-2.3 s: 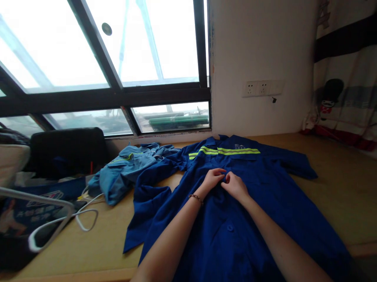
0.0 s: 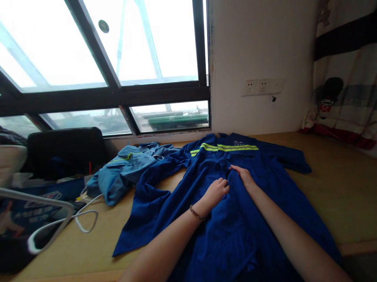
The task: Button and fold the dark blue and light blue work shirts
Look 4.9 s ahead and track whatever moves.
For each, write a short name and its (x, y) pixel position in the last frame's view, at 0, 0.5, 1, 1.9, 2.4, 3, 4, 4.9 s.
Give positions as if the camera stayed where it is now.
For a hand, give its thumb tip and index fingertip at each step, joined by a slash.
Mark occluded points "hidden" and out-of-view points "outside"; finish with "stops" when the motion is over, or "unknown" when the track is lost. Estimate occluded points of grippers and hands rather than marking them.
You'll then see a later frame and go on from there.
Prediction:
left hand: (227, 191)/(228, 191) (225, 182)/(223, 186) (225, 184)/(222, 182) (221, 182)/(219, 180) (223, 179)/(220, 182) (222, 180)/(219, 181) (222, 180)/(219, 179) (223, 183)/(218, 178)
right hand: (231, 166)/(230, 168) (226, 178)/(224, 185) (227, 179)/(224, 180) (224, 185)/(226, 185) (224, 183)/(225, 185) (223, 184)/(226, 187) (223, 182)/(227, 187) (225, 180)/(227, 185)

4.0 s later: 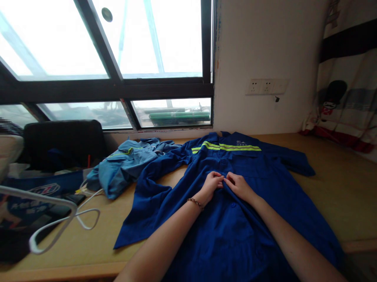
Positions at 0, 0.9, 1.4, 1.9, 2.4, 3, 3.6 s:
dark blue work shirt with reflective stripes: (232, 198) (231, 198) (232, 198) (229, 186) (230, 188) (231, 191) (230, 192)
left hand: (224, 177)/(221, 177) (225, 180)/(220, 175) (228, 182)/(228, 178) (222, 168)/(224, 164) (223, 169)/(225, 166) (227, 171)/(230, 168) (229, 175)/(230, 174)
right hand: (226, 179)/(229, 184) (227, 177)/(229, 182) (228, 175)/(231, 182) (224, 162)/(224, 166) (223, 184)/(225, 184) (225, 180)/(227, 178) (236, 180)/(231, 176)

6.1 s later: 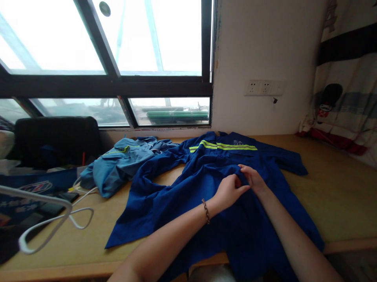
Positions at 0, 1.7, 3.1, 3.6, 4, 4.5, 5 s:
left hand: (254, 191)/(245, 188) (227, 191)/(226, 191) (221, 185)/(220, 186) (224, 197)/(228, 186) (225, 195)/(227, 189) (225, 195)/(225, 194) (220, 189)/(218, 187)

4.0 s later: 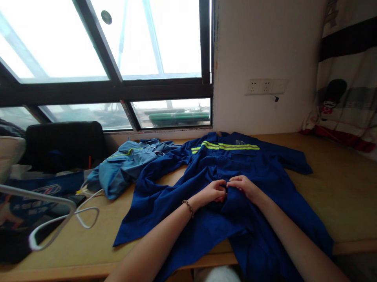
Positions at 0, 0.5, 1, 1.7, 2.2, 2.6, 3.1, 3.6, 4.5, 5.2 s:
dark blue work shirt with reflective stripes: (229, 190) (228, 190) (227, 190) (226, 191) (226, 191) (226, 191) (225, 183) stops
left hand: (228, 196)/(230, 189) (228, 195)/(228, 194) (222, 189)/(221, 188) (226, 184)/(222, 186) (223, 185)/(220, 185) (224, 187)/(220, 181) (220, 176)/(221, 173) (217, 169)/(220, 166) (226, 182)/(228, 178) (225, 178)/(225, 181)
right hand: (228, 184)/(229, 187) (227, 183)/(228, 193) (227, 185)/(224, 187) (226, 186)/(227, 187) (223, 189)/(228, 190) (224, 185)/(230, 191) (222, 174)/(227, 180) (222, 174)/(222, 174) (225, 180)/(224, 182) (227, 180)/(225, 178)

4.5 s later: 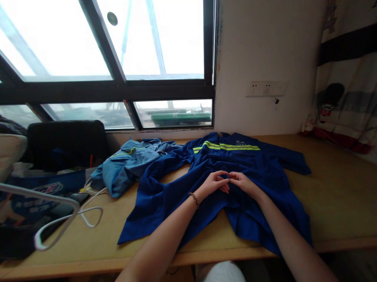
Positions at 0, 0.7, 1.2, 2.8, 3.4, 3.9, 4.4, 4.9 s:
left hand: (229, 180)/(230, 177) (227, 177)/(227, 180) (231, 184)/(229, 183) (237, 198)/(238, 197) (230, 180)/(228, 179) (229, 179)/(224, 176) (227, 174)/(225, 179) (226, 179)/(224, 181)
right hand: (227, 179)/(227, 181) (229, 178)/(228, 177) (229, 180)/(228, 183) (242, 165)/(240, 166) (232, 177)/(230, 177) (235, 177)/(229, 175) (229, 181)/(230, 181) (226, 184)/(228, 183)

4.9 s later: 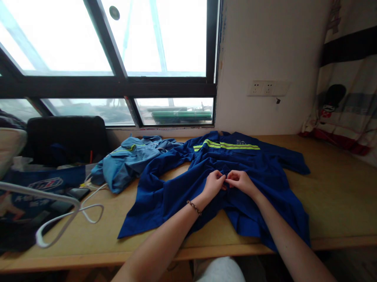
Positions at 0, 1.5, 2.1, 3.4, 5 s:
left hand: (226, 177)/(224, 179) (224, 178)/(220, 176) (224, 180)/(221, 176) (226, 195)/(231, 187) unknown
right hand: (226, 181)/(228, 181) (227, 181)/(227, 180) (226, 179)/(229, 182) (231, 193)/(233, 196) unknown

